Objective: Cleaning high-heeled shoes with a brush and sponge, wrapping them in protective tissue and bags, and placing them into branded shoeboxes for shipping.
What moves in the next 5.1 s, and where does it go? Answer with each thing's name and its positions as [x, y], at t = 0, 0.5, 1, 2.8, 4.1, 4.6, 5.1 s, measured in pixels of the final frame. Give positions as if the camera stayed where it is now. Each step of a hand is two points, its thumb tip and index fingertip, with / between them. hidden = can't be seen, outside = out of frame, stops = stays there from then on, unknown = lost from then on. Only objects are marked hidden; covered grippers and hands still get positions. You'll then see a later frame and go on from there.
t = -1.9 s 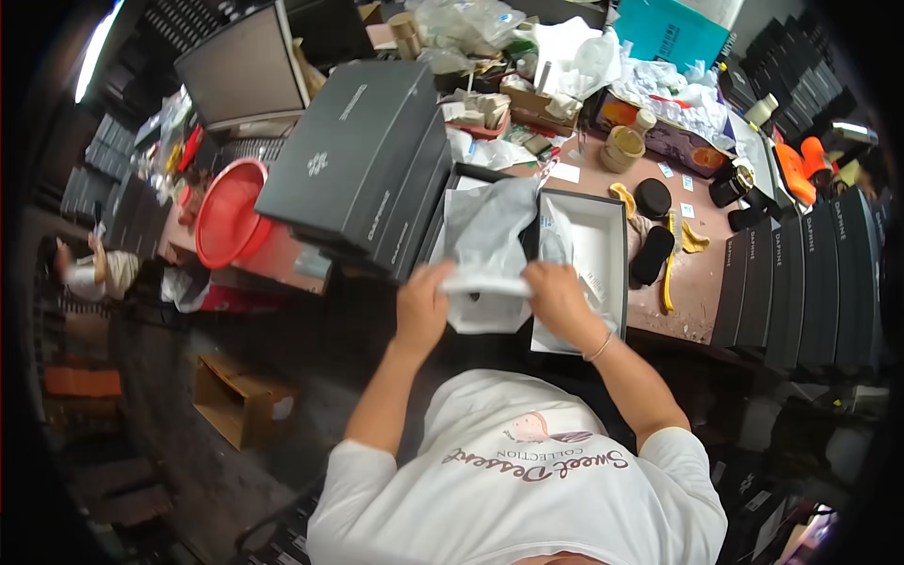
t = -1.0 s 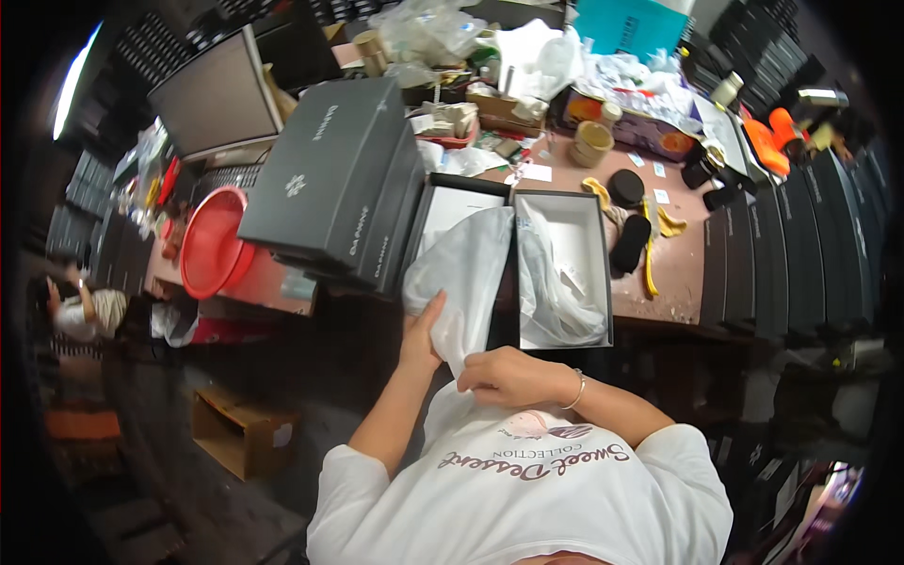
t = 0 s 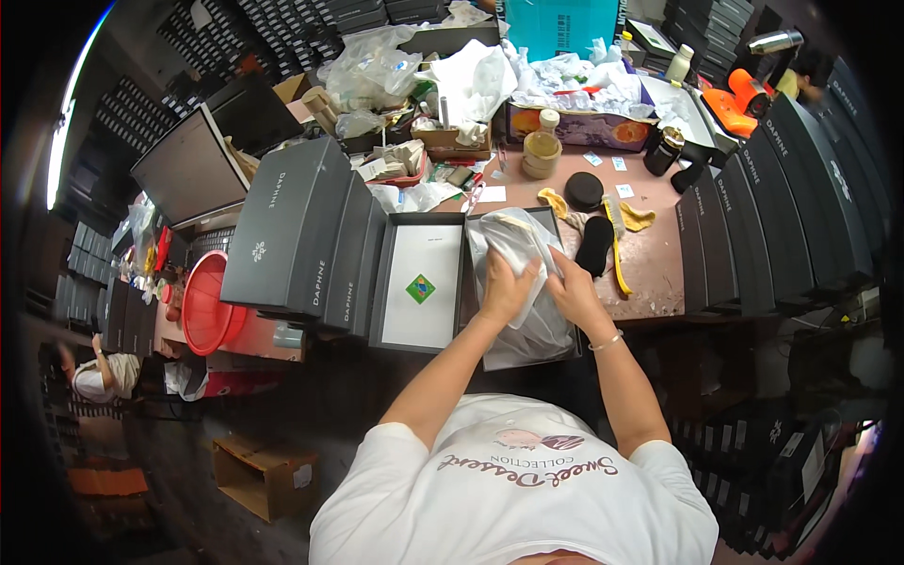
shoe wrapped in white bag: [520, 275] [515, 277] [514, 293] hidden hidden hidden hidden
dark grey shoebox base: [523, 290] [523, 290] [523, 290] [517, 324] hidden hidden hidden
dark grey Daphne shoebox lid: [420, 282] [420, 282] [417, 285] [535, 295] hidden hidden hidden
dark grey Daphne shoebox lid: [280, 220] [280, 220] [280, 220] [280, 220] [280, 220] [354, 221] [455, 239]
dark grey shoebox base: [290, 308] [290, 308] [290, 308] [290, 308] [290, 308] [366, 250] [459, 254]
left hand: [532, 260]/[499, 232] [519, 293]/[519, 284] [460, 327]/[449, 320] [472, 353]/[475, 341] [506, 286]/[487, 210] [316, 279]/[319, 265] [423, 292]/[422, 292]
right hand: [551, 275]/[550, 246] [535, 271]/[540, 261] [542, 296]/[543, 268] [550, 315]/[559, 318] [867, 347]/[876, 328] [510, 303]/[503, 279] [510, 259]/[517, 252]

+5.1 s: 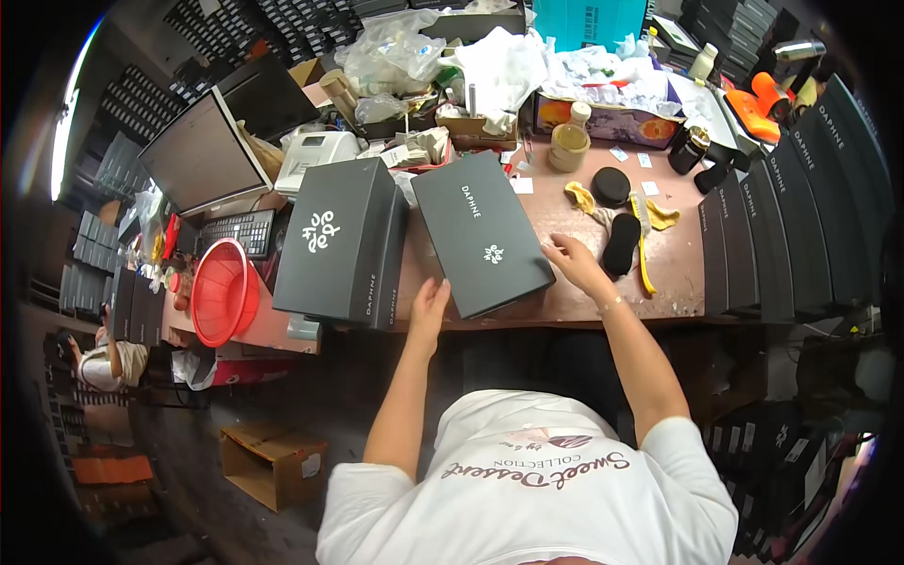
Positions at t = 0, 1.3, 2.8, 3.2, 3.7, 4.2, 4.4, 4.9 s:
dark grey Daphne shoebox lid: [480, 232] [428, 266] [454, 279] stops
dark grey shoebox base: [484, 247] [543, 274] stops
white paper slip: [520, 185] [520, 185] [520, 185] [477, 193] [441, 99] [448, 104] stops
green and white packet: hidden hidden [488, 162] [488, 162] [488, 162] [487, 174] [482, 175] [431, 81]
left hand: [447, 285]/[445, 285] [391, 283]/[378, 256] [437, 152]/[439, 154] [473, 206]/[459, 182] [404, 123]/[398, 121] [476, 191]/[459, 174] [474, 185]/[460, 178] [397, 108]/[399, 109]
right hand: [537, 253]/[543, 246] [532, 365]/[533, 347] [547, 372]/[559, 362] stops

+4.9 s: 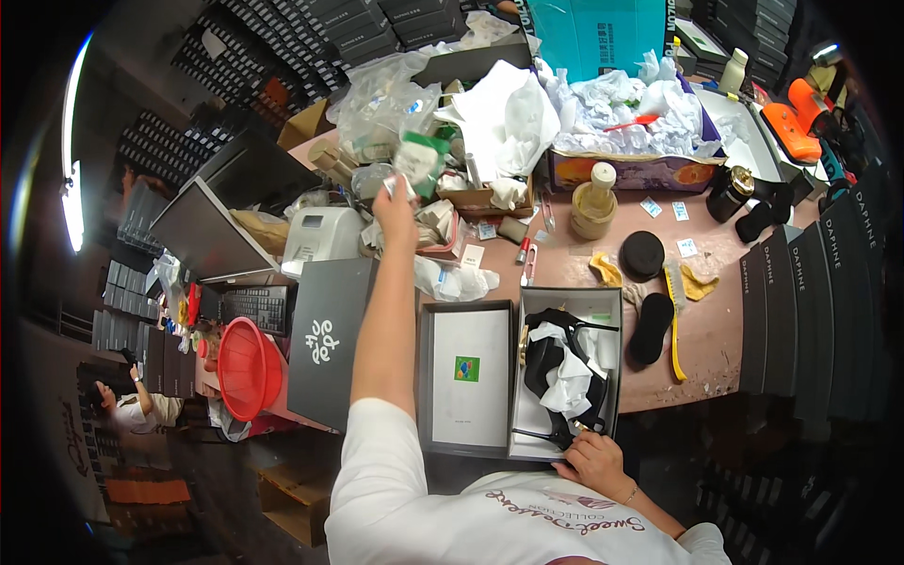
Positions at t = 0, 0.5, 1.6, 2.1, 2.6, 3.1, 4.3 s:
black high-heeled sandal: [545, 356] [545, 356] [608, 341] [542, 361] [486, 380] [467, 392] [453, 401]
yellow long-handled brush: [675, 322] [675, 322] [675, 322] [675, 322] [675, 322] [675, 322] [637, 410]
crumpled white tissue wrap: [568, 383] [568, 383] [565, 364] [565, 370] [565, 377] [572, 388] [570, 378]
left hand: [395, 180]/[398, 178] [434, 253]/[436, 248] [553, 418]/[552, 409] [519, 334]/[530, 320] [465, 361]/[480, 355] [465, 391]/[479, 381] [436, 396]/[473, 394]
right hand: [557, 466]/[571, 458] [555, 465]/[568, 458] [619, 334]/[615, 331] [569, 341]/[564, 326] [570, 405]/[567, 373] [610, 404]/[615, 379] [599, 446]/[577, 431]

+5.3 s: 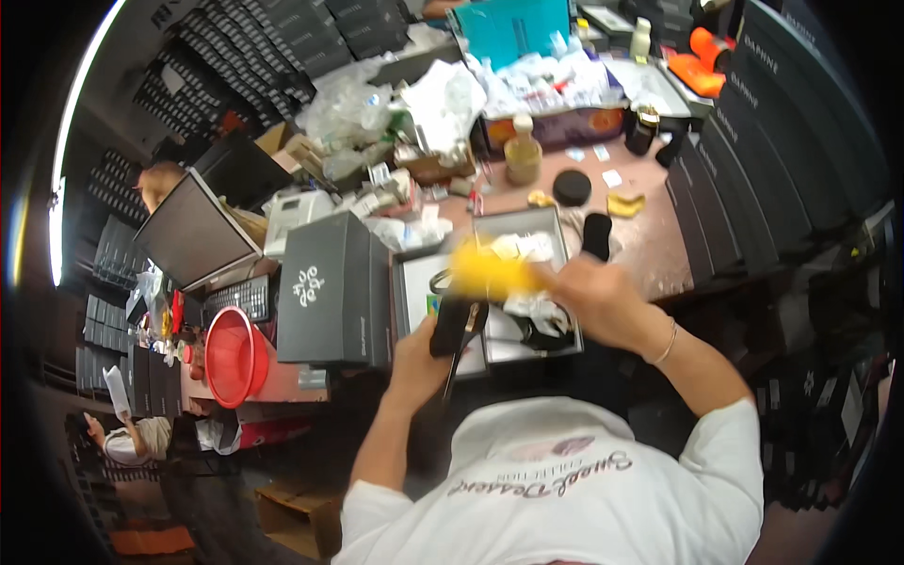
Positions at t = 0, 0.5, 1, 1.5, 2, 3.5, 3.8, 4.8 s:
black high-heeled sandal: [458, 322] [396, 319] [424, 314] [494, 382] [460, 275] [473, 329] [461, 336] [500, 359]
yellow long-handled brush: [525, 278] [630, 204] [545, 281] [611, 248] [632, 237] stops
black oval sponge: [596, 237] [596, 237] [596, 237] [596, 237] [585, 212] [475, 336] [484, 351] [469, 309]
left hand: [466, 351]/[451, 325] [413, 326]/[404, 313] [385, 305]/[401, 290] [478, 369]/[496, 356] [442, 277]/[478, 271] [463, 346]/[483, 325] [447, 351]/[470, 338] [502, 395]/[513, 367]
right hand: [572, 272]/[551, 248] [634, 220]/[633, 204] [577, 299]/[561, 280] [587, 245]/[604, 219] [593, 244]/[600, 226] [489, 351]/[470, 333] [509, 361]/[492, 345] [509, 313]/[502, 287]

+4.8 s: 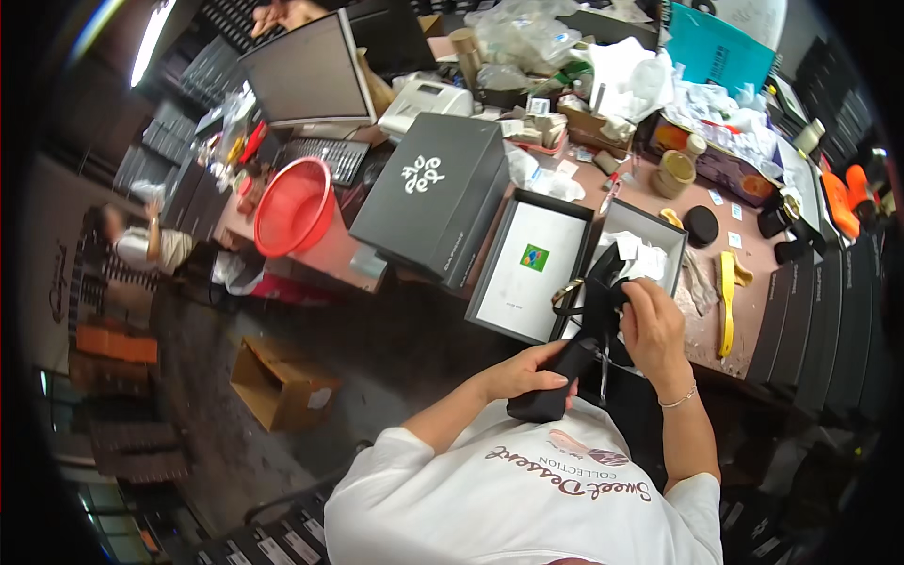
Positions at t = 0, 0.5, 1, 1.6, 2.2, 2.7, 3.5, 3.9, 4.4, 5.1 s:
black high-heeled sandal: [579, 346] [564, 347] [551, 330] [572, 304] [553, 256] [557, 262] [589, 329] [594, 347] [593, 356] [586, 364]
black oval sponge: [621, 297] [606, 287] [652, 289] [661, 283] [665, 296] [717, 253] stops
left hand: [566, 383]/[583, 359] [566, 395]/[582, 371] [545, 362]/[558, 352] [532, 298]/[556, 317] [508, 236]/[524, 233] [520, 259]/[561, 235] [567, 311]/[606, 319] [576, 339]/[604, 350] [572, 352]/[593, 366] [548, 349]/[573, 360]
right hand: [615, 310]/[626, 283] [602, 288]/[609, 280] [643, 295]/[659, 263] [655, 300]/[659, 272] [667, 323]/[673, 295] [657, 276]/[659, 273] [583, 381]/[567, 358] [567, 421]/[553, 380] [539, 446]/[549, 411] [558, 439]/[553, 413]

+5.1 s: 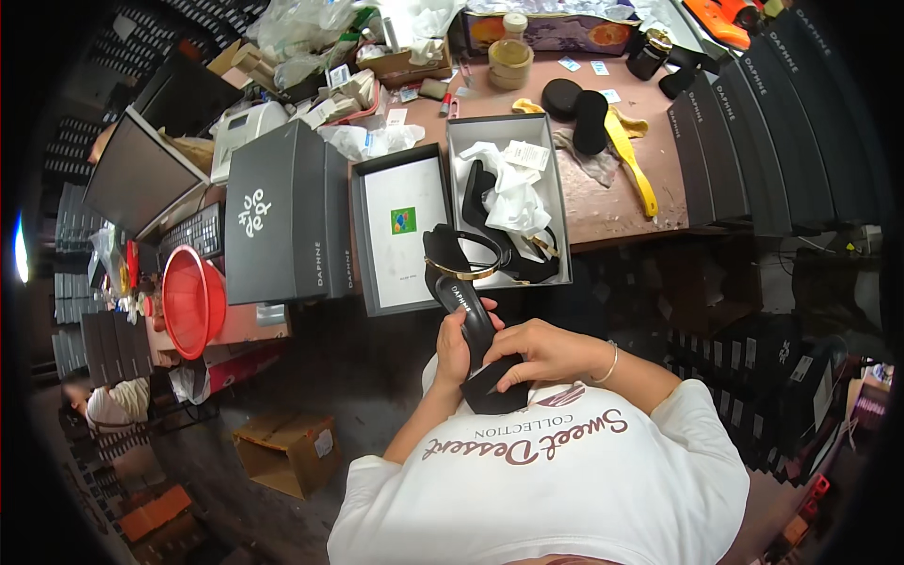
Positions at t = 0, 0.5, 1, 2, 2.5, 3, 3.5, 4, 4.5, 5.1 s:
black high-heeled sandal: [472, 322] [384, 195] [391, 217] stops
black high-heeled sandal: [494, 226] [489, 215] [509, 200] [407, 209] [444, 195] [427, 190] [392, 242] [385, 239] [444, 268] [451, 260]
yellow long-handled brush: [631, 162] [631, 162] [631, 162] [631, 162] [635, 154] [617, 81] [590, 172] [580, 183] [568, 151] [562, 176]
crumpled white tissue wrap: [517, 201] [517, 201] [506, 121] [507, 207] [520, 215] stops
left hand: [454, 306]/[488, 302] [408, 227]/[396, 202] [478, 183]/[481, 147] [383, 198]/[408, 170] [429, 187]/[441, 176] [392, 175]/[429, 170] [338, 224]/[384, 215] [348, 228]/[387, 224] [450, 310]/[438, 258] [432, 299]/[430, 275]
right hand: [505, 394]/[490, 368] [495, 245]/[492, 208] [516, 168]/[500, 154] [504, 263]/[485, 224] [631, 165]/[642, 143] [628, 125]/[618, 94] [554, 264]/[513, 249] [582, 214]/[557, 191] [566, 182]/[555, 161] [566, 234]/[542, 201]

